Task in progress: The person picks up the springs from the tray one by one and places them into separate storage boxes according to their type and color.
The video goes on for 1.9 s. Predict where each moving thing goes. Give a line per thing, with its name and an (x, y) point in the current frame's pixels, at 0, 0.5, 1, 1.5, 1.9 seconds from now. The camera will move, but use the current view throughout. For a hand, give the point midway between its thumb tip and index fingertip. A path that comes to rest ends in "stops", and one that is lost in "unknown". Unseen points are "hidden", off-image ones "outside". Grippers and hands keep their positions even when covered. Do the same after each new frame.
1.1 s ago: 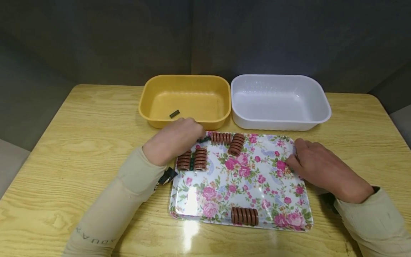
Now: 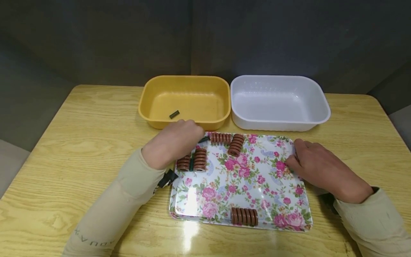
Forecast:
small dark green spring: hidden hidden (204, 126) (202, 123) (200, 118)
left hand: (201, 139) (204, 131) (205, 125) (203, 123) (204, 119)

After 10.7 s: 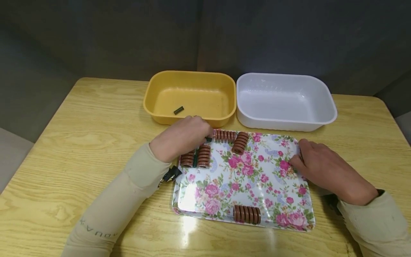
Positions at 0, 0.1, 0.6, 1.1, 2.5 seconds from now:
small dark green spring: (209, 138) (209, 138) (210, 134) (210, 130) (196, 106)
left hand: (212, 137) (212, 137) (213, 135) (214, 129) (204, 109)

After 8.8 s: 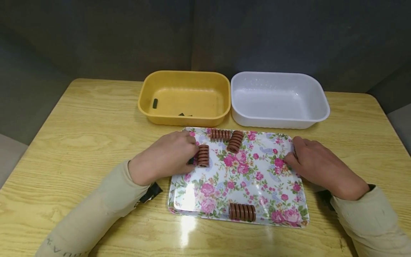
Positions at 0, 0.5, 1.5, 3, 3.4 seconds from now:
small dark green spring: (192, 160) (193, 158) (195, 148) (202, 114) (205, 102)
left hand: (199, 161) (202, 159) (201, 151) (212, 118) (215, 107)

